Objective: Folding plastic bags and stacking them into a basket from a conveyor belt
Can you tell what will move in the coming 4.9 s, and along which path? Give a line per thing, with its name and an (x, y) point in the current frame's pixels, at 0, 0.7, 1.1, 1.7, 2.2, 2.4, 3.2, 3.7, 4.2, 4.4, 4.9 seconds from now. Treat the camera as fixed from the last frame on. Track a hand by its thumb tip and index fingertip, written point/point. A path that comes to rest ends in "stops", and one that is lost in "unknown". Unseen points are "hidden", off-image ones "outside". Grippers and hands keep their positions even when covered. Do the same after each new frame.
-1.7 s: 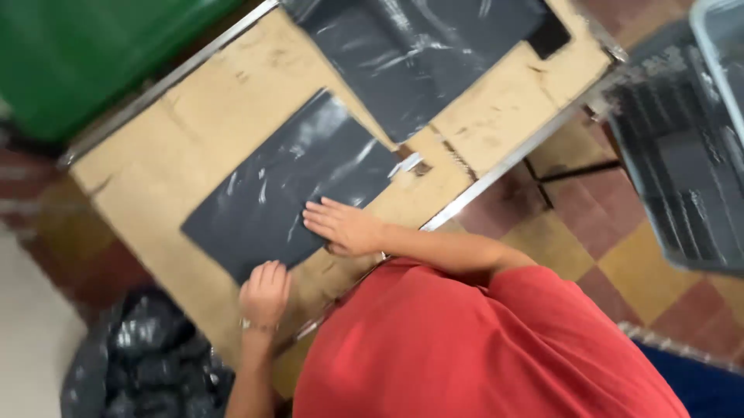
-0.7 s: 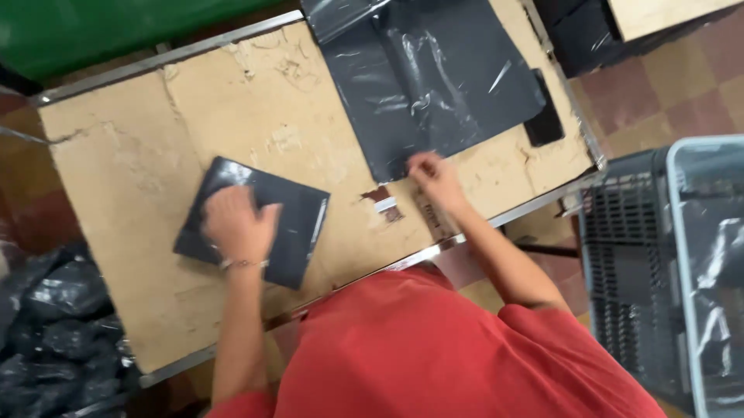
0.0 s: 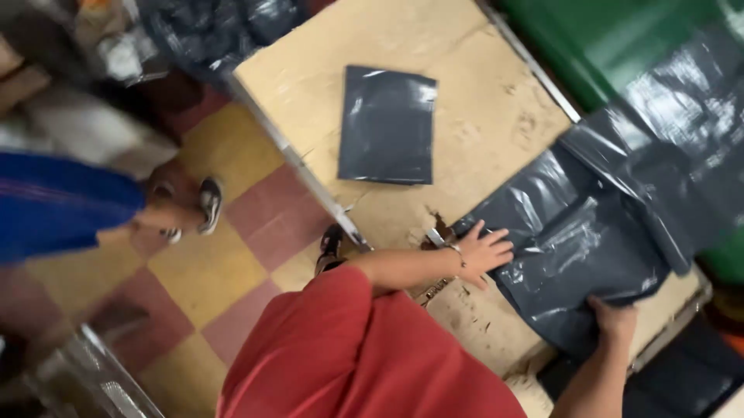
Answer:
black plastic bag: (616, 197) (628, 199) (592, 279) (616, 258) (557, 248) (564, 246) (532, 266) (533, 271) (525, 309) (534, 329) (535, 343)
left hand: (487, 292)/(514, 255) (504, 198)/(518, 201) (480, 292)/(475, 300) (602, 84)/(604, 120) (508, 181)/(493, 175) (515, 179)/(503, 167) (475, 160)/(480, 177) (440, 267)/(443, 256) (525, 304)/(494, 306) (538, 273)/(501, 281) (531, 305)/(535, 292)
right hand: (587, 297)/(612, 299) (660, 331)/(684, 310) outside/(656, 413) (705, 333)/(690, 326) (628, 270)/(637, 286) (624, 261)/(647, 282) (568, 363)/(569, 350) (512, 365)/(528, 335) (438, 337)/(445, 322) (479, 375)/(475, 365) (487, 395)/(491, 394)

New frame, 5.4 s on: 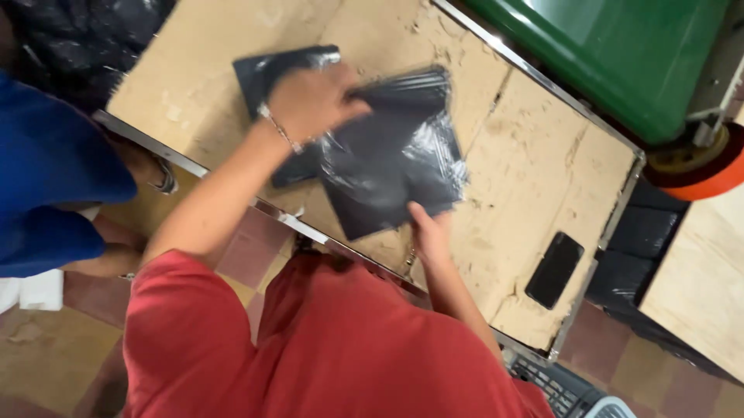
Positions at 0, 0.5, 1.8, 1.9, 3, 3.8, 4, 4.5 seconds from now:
black plastic bag: (389, 153) (317, 117) outside outside outside stops
left hand: (368, 109)/(343, 92) (300, 58)/(286, 46) (545, 405)/(563, 398) (540, 402)/(554, 392) (407, 277)/(407, 265) (345, 138)/(346, 133) (364, 74)/(363, 70) outside
right hand: (412, 202)/(427, 182) (330, 155)/(334, 152) outside outside outside (473, 198)/(475, 194) (490, 177)/(494, 171) (543, 71)/(534, 64)

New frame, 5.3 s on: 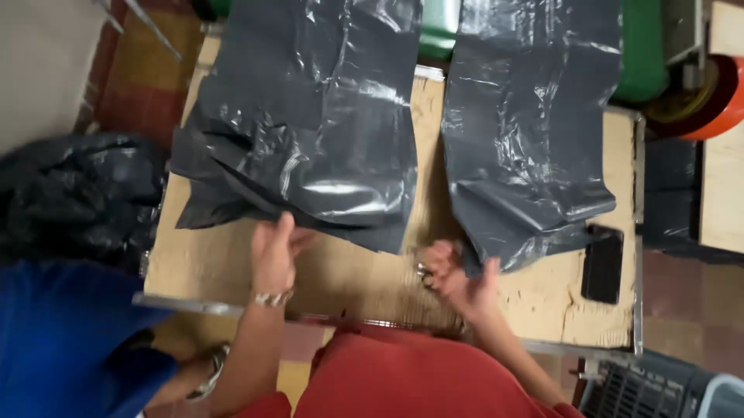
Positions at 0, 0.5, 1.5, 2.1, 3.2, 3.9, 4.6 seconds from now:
black plastic bag: (308, 116) (310, 186) (309, 174) (304, 164) (326, 128) (342, 134) (326, 174)
left hand: (294, 210)/(287, 212) (228, 216)/(209, 206) (262, 205)/(249, 185) (311, 275)/(311, 246) (208, 36)/(211, 22) (267, 92)/(245, 66) (291, 144)/(286, 138)
right hand: (501, 254)/(448, 244) (375, 247)/(389, 227) (383, 242)/(385, 232) (361, 235)/(358, 219) (446, 88)/(453, 98) (403, 57)/(426, 51) (419, 170)/(415, 167)

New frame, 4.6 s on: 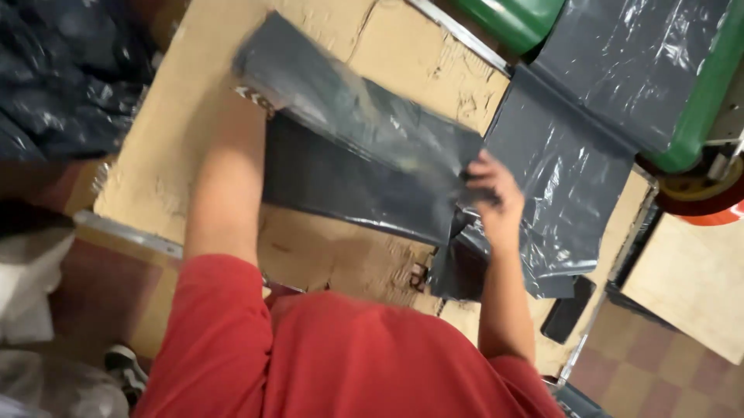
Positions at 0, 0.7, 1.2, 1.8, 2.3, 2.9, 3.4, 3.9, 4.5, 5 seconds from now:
black plastic bag: (360, 145) (356, 157) (334, 224) (335, 211) (318, 213) stops
black plastic bag: (575, 122) (575, 122) (575, 122) (575, 122) (505, 175) (484, 183) (482, 192) (478, 261) (470, 176) (455, 186)
left hand: (327, 91)/(319, 79) (298, 216)/(306, 196) (340, 302)/(337, 287) (298, 183)/(285, 170) (490, 273)/(517, 258) (455, 274)/(465, 268) (455, 319)/(458, 279) outside (528, 114)/(527, 118) (477, 141)/(465, 132)
right hand: (473, 187)/(471, 182) (436, 222)/(436, 216) (323, 299)/(328, 268) (442, 300)/(434, 287) (587, 251)/(604, 249) (586, 281)/(595, 268) (560, 304)/(594, 290) outside (627, 220)/(633, 228) (596, 189)/(605, 193)

